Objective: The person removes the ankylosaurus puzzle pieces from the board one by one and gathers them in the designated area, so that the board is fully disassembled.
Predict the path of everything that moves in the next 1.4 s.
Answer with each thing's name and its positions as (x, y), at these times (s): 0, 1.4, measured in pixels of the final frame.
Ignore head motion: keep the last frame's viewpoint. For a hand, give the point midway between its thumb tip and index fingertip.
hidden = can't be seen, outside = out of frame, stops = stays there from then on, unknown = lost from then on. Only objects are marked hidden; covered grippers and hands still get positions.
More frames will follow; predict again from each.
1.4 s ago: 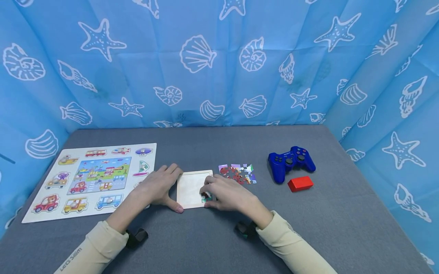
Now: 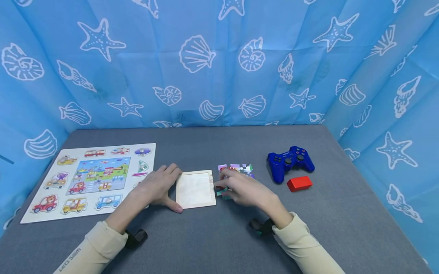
teal and white jigsaw puzzle piece: (220, 191) (252, 190)
right hand: (222, 192) (255, 191)

